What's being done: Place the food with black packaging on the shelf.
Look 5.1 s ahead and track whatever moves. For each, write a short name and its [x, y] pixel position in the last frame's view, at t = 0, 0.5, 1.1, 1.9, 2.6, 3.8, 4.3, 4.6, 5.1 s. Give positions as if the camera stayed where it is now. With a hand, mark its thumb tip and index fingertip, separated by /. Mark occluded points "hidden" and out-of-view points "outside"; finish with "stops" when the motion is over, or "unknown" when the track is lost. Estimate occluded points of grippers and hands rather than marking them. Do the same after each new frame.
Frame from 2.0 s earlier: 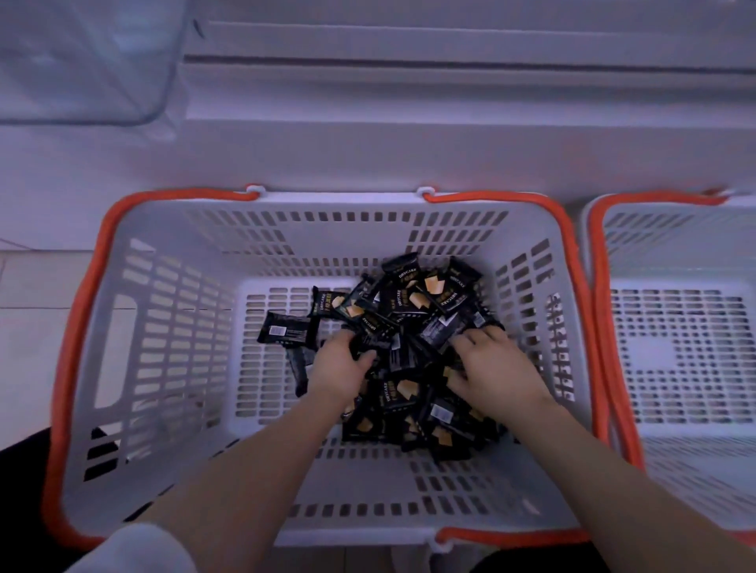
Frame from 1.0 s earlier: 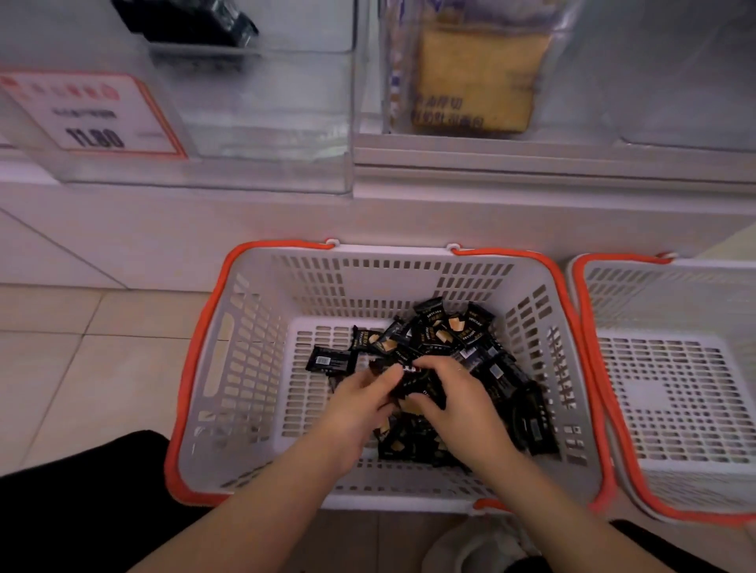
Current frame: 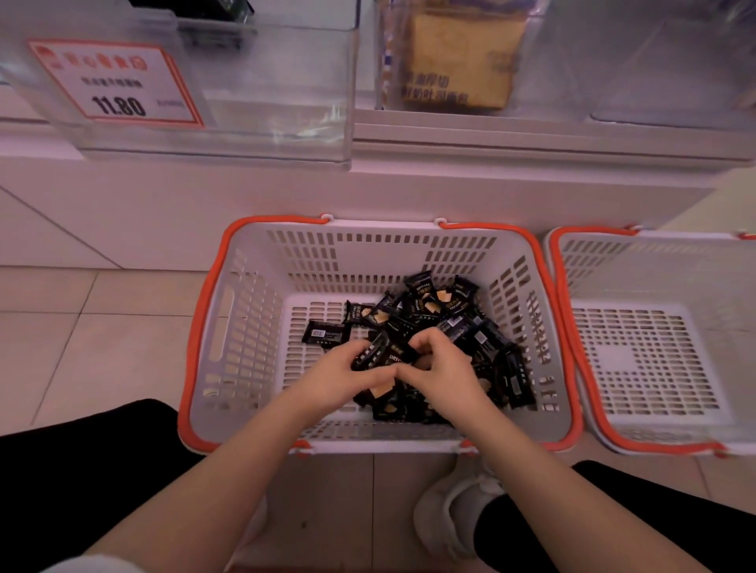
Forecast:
bunch of black snack packets: [380, 364] [357, 391] [362, 374] [379, 364] [366, 381] [353, 254] outside outside outside
left hand: [394, 366]/[391, 362] [362, 386]/[353, 377] [363, 363]/[355, 349] [367, 353]/[356, 338] [373, 379]/[350, 352] [357, 255]/[345, 205] outside outside outside
right hand: [387, 363]/[404, 348] [452, 397]/[458, 376] [428, 366]/[428, 350] [385, 367]/[377, 365] [476, 399]/[474, 375] [381, 213]/[394, 173] outside outside [247, 1]/outside

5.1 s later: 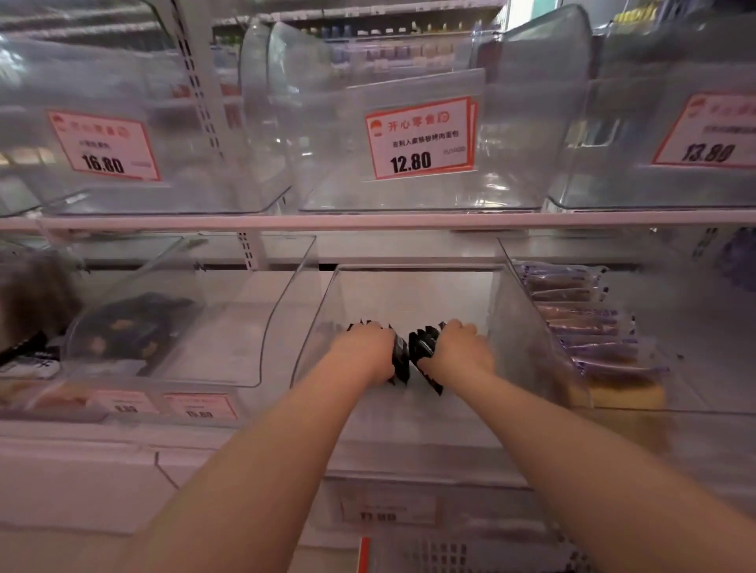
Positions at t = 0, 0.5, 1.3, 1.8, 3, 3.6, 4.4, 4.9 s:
bunch of black snack packets: [426, 354] [422, 355] [416, 348] [450, 375] hidden hidden hidden hidden
left hand: [385, 359]/[381, 340] [405, 358]/[382, 331] [401, 365]/[387, 335] [508, 435]/[480, 431] outside outside outside outside
right hand: [419, 357]/[452, 332] [428, 373]/[438, 344] [426, 360]/[428, 340] [541, 477]/[527, 457] outside outside outside outside

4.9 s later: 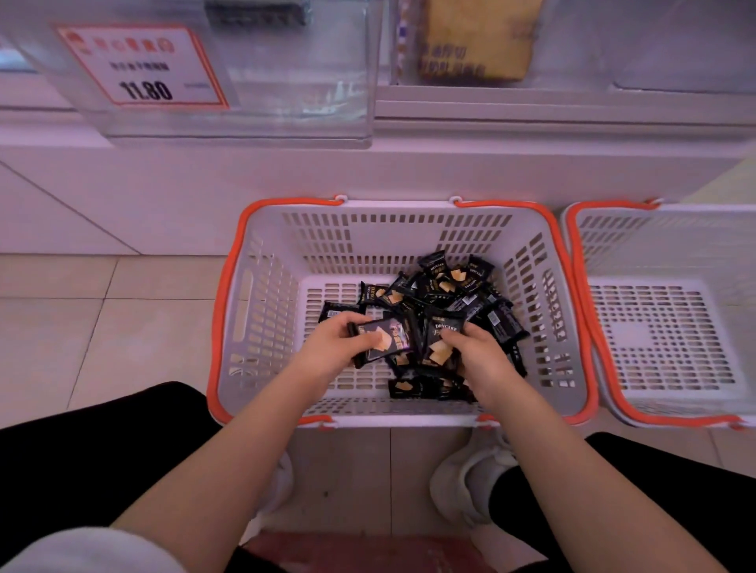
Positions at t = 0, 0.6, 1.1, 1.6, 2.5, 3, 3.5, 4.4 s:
bunch of black snack packets: [384, 338] [392, 348] [369, 357] [380, 338] [378, 337] [390, 362] [381, 364] [385, 299]
left hand: [380, 338]/[376, 323] [403, 355]/[399, 342] [378, 358]/[372, 348] [387, 330]/[376, 328] [375, 321]/[378, 313] [405, 347]/[401, 334] [383, 358]/[360, 344] [380, 304]/[382, 290]
right hand: [437, 329]/[431, 325] [417, 315]/[407, 336] [480, 365]/[472, 337] [446, 322]/[439, 323] [413, 360]/[413, 321] [416, 365]/[394, 330] [457, 376]/[458, 355] [442, 316]/[439, 296]

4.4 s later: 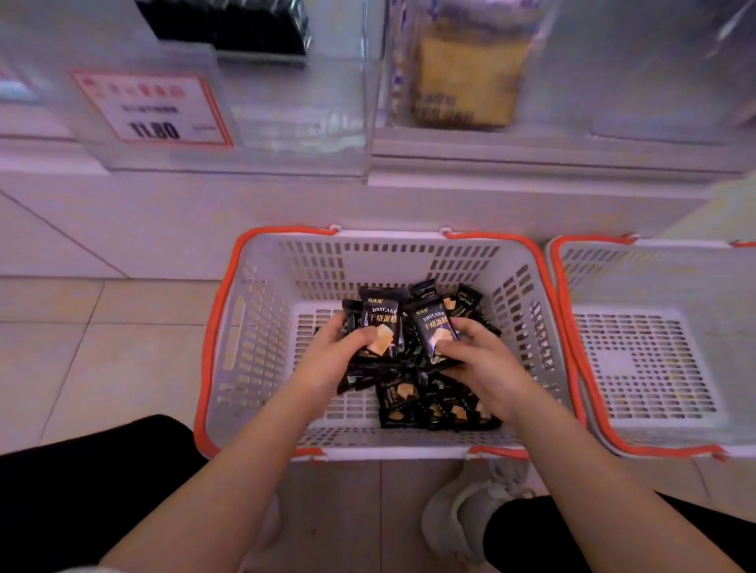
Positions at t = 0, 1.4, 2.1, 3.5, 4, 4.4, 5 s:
bunch of black snack packets: [378, 327] outside outside [312, 24] [327, 15] [327, 15] hidden
left hand: [373, 333]/[375, 318] outside [268, 39]/[299, 29] [282, 32]/[287, 4] outside [383, 253]/[381, 249] [382, 376]/[381, 380]
right hand: [434, 345]/[431, 325] outside outside [331, 20]/[327, 4] outside [440, 285]/[434, 284] [458, 353]/[445, 323]

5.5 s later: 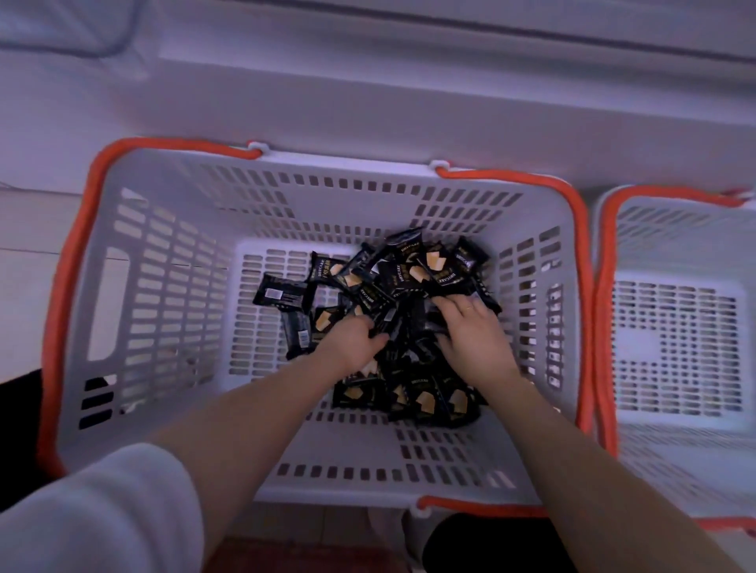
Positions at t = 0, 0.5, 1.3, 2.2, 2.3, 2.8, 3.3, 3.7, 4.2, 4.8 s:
bunch of black snack packets: hidden [467, 349] [301, 394] [322, 399] [321, 396] [316, 374] [320, 375] [292, 367] [261, 368] [42, 335]
left hand: [386, 333]/[366, 333] [376, 333]/[379, 345] [280, 348]/[293, 382] [331, 402]/[325, 377] [322, 398]/[315, 373] [322, 372]/[323, 340] [331, 369]/[321, 338] [301, 359]/[289, 336] [266, 359]/[268, 349] outside/[56, 292]
right hand: [438, 326]/[433, 289] [463, 344]/[456, 334] [307, 408]/[306, 351] [355, 383]/[360, 348] [398, 371]/[388, 344] [410, 398]/[409, 369] [331, 356]/[340, 342] [354, 349]/[354, 335] [362, 377]/[370, 367] [105, 353]/[72, 347]

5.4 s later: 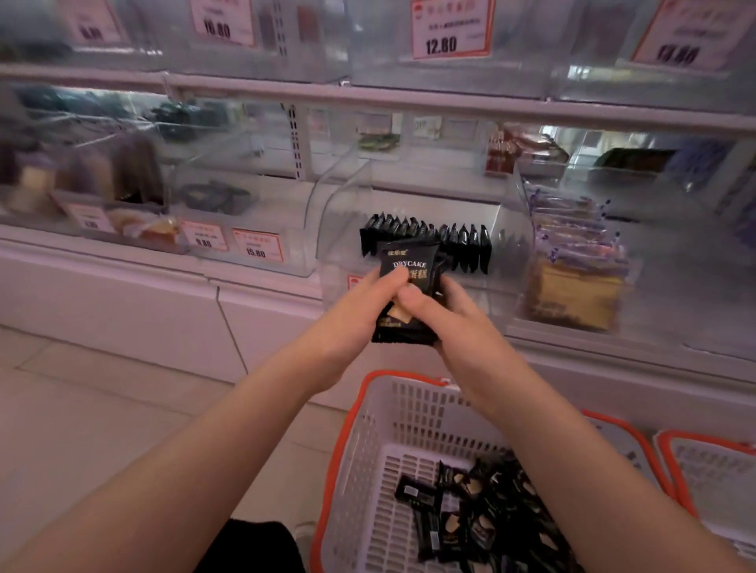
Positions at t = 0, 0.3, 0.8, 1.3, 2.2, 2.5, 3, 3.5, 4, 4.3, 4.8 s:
bunch of black snack packets: [408, 292] [395, 214] [379, 257] [364, 252] [371, 246] [371, 246] hidden hidden hidden hidden hidden
black snack packet: hidden hidden hidden hidden hidden hidden [461, 512] [461, 521] [465, 529] [485, 541] [499, 556]
black snack packet: hidden hidden hidden hidden hidden hidden hidden hidden [548, 546] [524, 532] [513, 542]
left hand: [401, 270]/[426, 278] [317, 203]/[330, 198] [335, 241]/[330, 197] [336, 244]/[328, 195] [406, 314]/[407, 311] [449, 464]/[443, 453] [460, 545]/[454, 539] [463, 542]/[452, 509] [471, 553]/[453, 543] [491, 563]/[484, 530] [487, 531]/[489, 536]
right hand: [392, 289]/[393, 271] [381, 214]/[387, 203] [352, 254]/[394, 239] [345, 273]/[360, 241] [430, 333]/[427, 332] [515, 479]/[516, 476] [551, 530]/[542, 503] [537, 551]/[525, 511] [547, 498]/[521, 520] [519, 535]/[512, 512] [509, 537]/[507, 540]

